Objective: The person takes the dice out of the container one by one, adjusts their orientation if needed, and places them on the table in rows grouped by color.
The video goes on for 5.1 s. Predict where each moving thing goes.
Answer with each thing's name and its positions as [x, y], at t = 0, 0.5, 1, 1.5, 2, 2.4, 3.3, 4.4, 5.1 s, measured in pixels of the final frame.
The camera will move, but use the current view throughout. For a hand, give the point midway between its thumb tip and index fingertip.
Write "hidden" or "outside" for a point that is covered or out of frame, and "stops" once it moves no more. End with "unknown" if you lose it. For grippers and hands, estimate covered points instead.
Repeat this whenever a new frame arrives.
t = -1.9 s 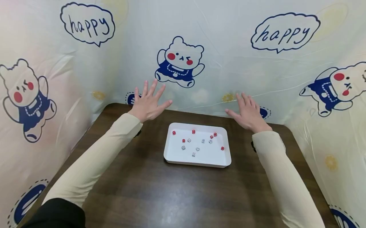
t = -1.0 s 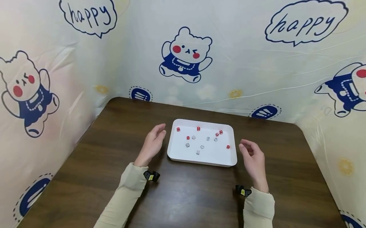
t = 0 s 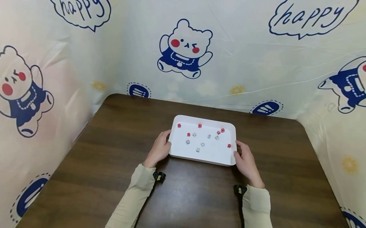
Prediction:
left hand: [165, 135] [165, 135] [167, 136] [176, 134] [183, 139] stops

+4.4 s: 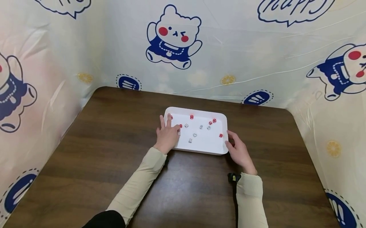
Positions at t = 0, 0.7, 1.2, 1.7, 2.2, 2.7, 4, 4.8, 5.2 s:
white die: [179, 133] [178, 134] [177, 133] [173, 134] [170, 137] [166, 143] [164, 157] stops
left hand: [173, 132] [172, 133] [172, 135] [169, 136] [165, 140] [161, 145] [159, 160] stops

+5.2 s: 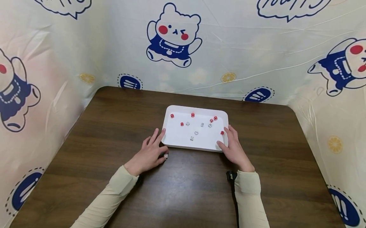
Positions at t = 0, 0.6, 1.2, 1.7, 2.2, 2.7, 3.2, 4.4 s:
left hand: [160, 158] [160, 158] [165, 152] [168, 135] [178, 128] [183, 124] stops

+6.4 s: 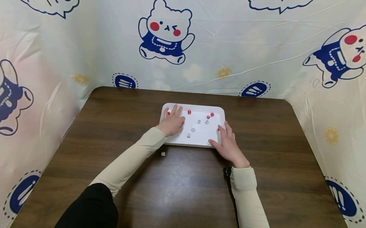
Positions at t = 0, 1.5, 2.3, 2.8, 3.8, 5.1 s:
white die: [182, 125] [181, 126] [180, 129] [179, 131] [178, 139] [177, 144]
left hand: [176, 126] [174, 127] [174, 129] [173, 132] [172, 141] [170, 147]

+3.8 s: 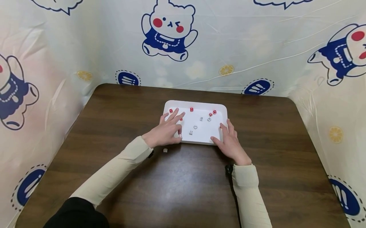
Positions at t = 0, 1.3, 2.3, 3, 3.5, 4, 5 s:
white die: [180, 136] [179, 141] [179, 148] stops
left hand: [174, 138] [172, 144] [171, 149] stops

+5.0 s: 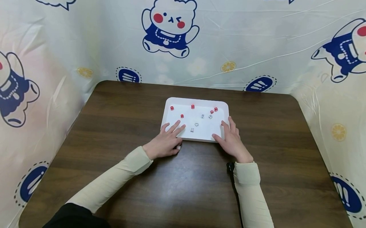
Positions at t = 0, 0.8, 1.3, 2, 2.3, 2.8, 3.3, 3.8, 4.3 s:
left hand: [172, 148] [172, 149] [174, 149] [179, 137] [180, 128] [185, 125] [187, 126] stops

